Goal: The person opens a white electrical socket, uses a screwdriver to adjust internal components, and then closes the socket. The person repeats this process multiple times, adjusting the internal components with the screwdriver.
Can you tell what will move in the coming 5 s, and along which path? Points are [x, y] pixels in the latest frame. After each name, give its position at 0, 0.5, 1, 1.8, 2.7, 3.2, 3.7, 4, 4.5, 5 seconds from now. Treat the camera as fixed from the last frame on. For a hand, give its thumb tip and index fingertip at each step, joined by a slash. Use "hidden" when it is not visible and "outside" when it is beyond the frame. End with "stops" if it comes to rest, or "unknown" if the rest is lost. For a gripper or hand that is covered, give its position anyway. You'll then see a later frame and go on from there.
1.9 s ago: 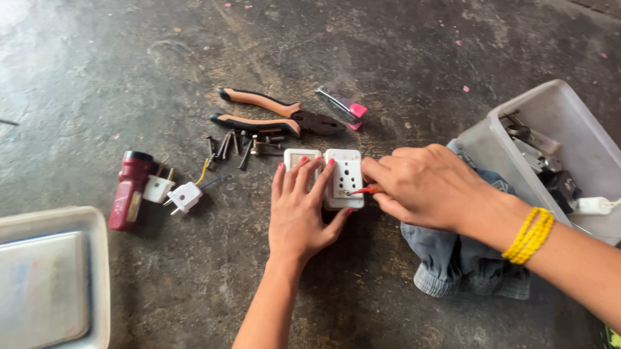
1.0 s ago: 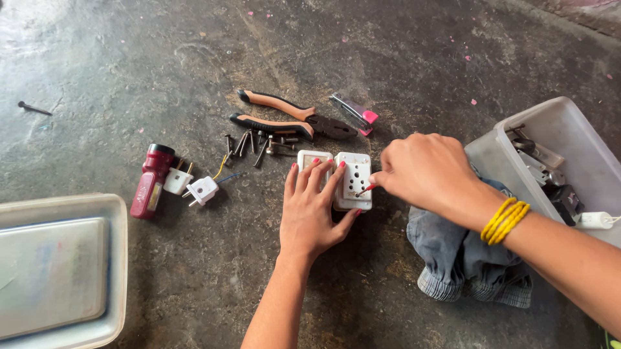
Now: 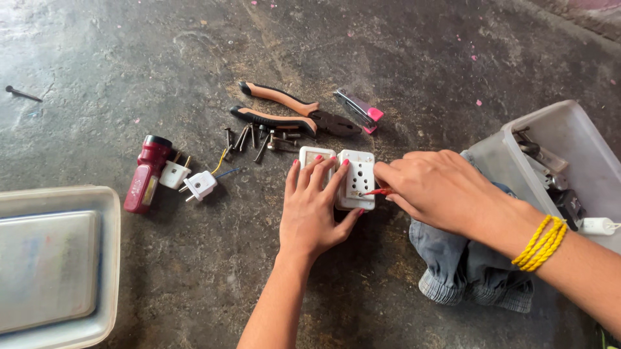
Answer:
small red screwdriver: [383, 192] [381, 193] [381, 194] [374, 196] [377, 191] [373, 193] [370, 194] [373, 197] [377, 196] [386, 188]
right hand: [386, 196]/[385, 177] [385, 197]/[385, 179] [392, 206]/[384, 181] [380, 198]/[387, 190] [382, 192]/[390, 185] [382, 190]/[382, 184] [390, 193]/[388, 187] [387, 196]/[389, 193] [383, 197]/[387, 206] [409, 194]/[396, 184]

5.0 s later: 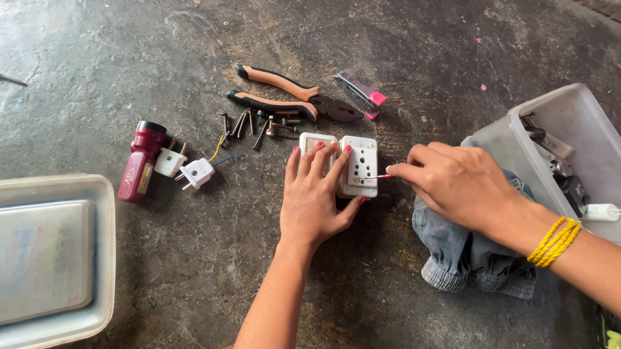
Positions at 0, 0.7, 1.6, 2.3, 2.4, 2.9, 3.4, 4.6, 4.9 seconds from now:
small red screwdriver: [386, 175] [382, 178] [370, 179] [376, 181] [377, 182] [381, 183] [391, 154] [372, 149] [370, 149]
right hand: [410, 182]/[397, 172] [408, 179]/[398, 171] [389, 175]/[383, 168] [392, 191]/[384, 183] [382, 190]/[379, 182] [378, 189]/[375, 163] [399, 152]/[400, 147] [403, 150]/[382, 148] [389, 153]/[382, 154]

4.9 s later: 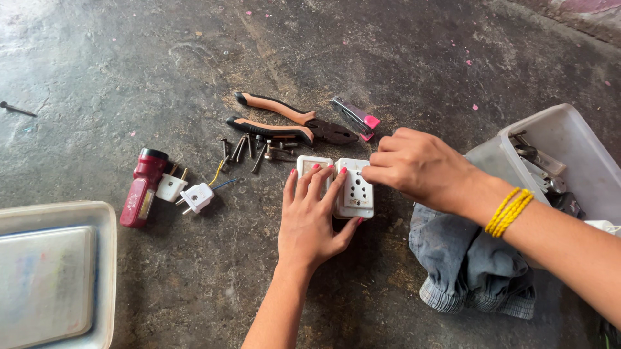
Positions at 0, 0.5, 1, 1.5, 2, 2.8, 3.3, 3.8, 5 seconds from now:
small red screwdriver: [366, 172] [363, 173] [369, 166] [378, 168] [369, 167] [369, 171] [371, 170] [364, 171] [378, 171]
right hand: [384, 176]/[378, 176] [367, 167]/[366, 159] [374, 165]/[381, 154] [387, 173]/[382, 143] [378, 167]/[391, 158] [379, 170]/[377, 155] [373, 175]/[387, 162] [369, 167]/[386, 158] [384, 169]/[394, 172]

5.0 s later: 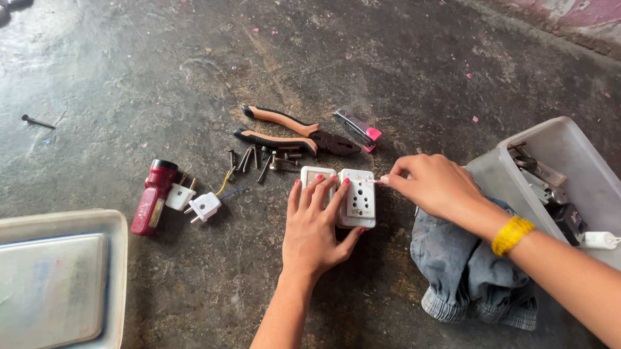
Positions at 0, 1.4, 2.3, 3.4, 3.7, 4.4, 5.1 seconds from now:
small red screwdriver: [381, 181] [375, 182] [369, 179] [373, 179] [370, 176] [372, 184] [392, 194]
right hand: [387, 180]/[397, 182] [386, 175]/[388, 174] [376, 178]/[384, 167] [385, 176]/[382, 166] [372, 172]/[390, 160] [379, 181]/[400, 176] [388, 195]/[406, 189]

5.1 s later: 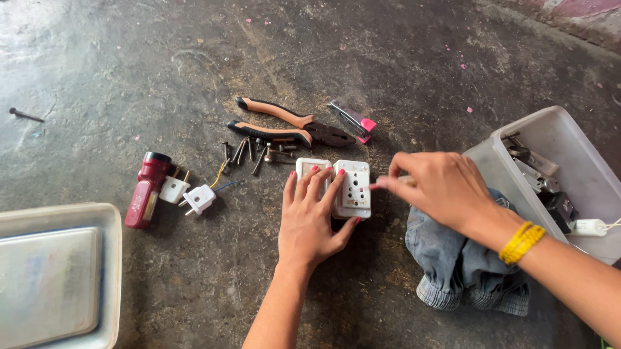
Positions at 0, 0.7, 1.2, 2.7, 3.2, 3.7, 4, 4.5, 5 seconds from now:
small red screwdriver: [388, 183] [371, 204] [370, 204] [358, 204] [367, 198] [361, 201] [371, 199] [365, 200] [366, 203]
right hand: [384, 184]/[402, 178] [382, 214]/[390, 201] [393, 203]/[384, 197] [363, 205]/[378, 185] [372, 203]/[376, 184] [364, 199]/[390, 189] [376, 202]/[375, 182] [372, 203]/[386, 191] [372, 207]/[387, 191]

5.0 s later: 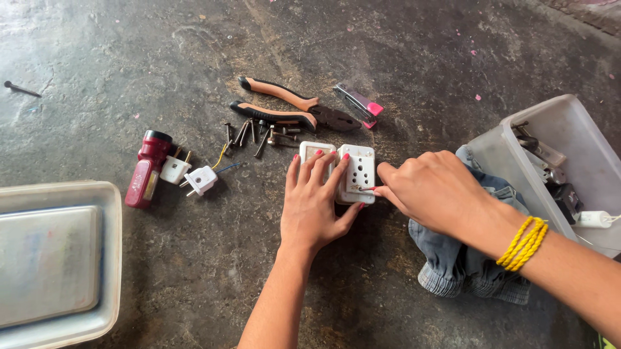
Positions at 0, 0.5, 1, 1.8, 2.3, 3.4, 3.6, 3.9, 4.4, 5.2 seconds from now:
white hinged electrical socket box: [347, 174] [350, 173] [355, 171] [371, 202] [394, 198] [390, 195] [390, 194] [387, 193] stops
small red screwdriver: [373, 189] [388, 190] [413, 164] [411, 162] [413, 179] [400, 170] [401, 170] [400, 175] [382, 181] [384, 178]
left hand: [360, 204]/[345, 154] [360, 204]/[346, 154] [375, 206]/[353, 148] [333, 174]/[347, 194] [371, 217]/[350, 169] [372, 205]/[354, 164] [371, 204]/[353, 163] [376, 203]/[348, 160] [384, 215]/[350, 171] [321, 192]/[318, 162]
right hand: [379, 193]/[394, 178] [396, 181]/[401, 201] [423, 163]/[421, 179] [418, 170]/[420, 173] [417, 185]/[415, 172] [412, 175]/[409, 170] [412, 175]/[408, 170] [412, 179]/[409, 173] [400, 187]/[398, 179] [399, 182]/[401, 179]

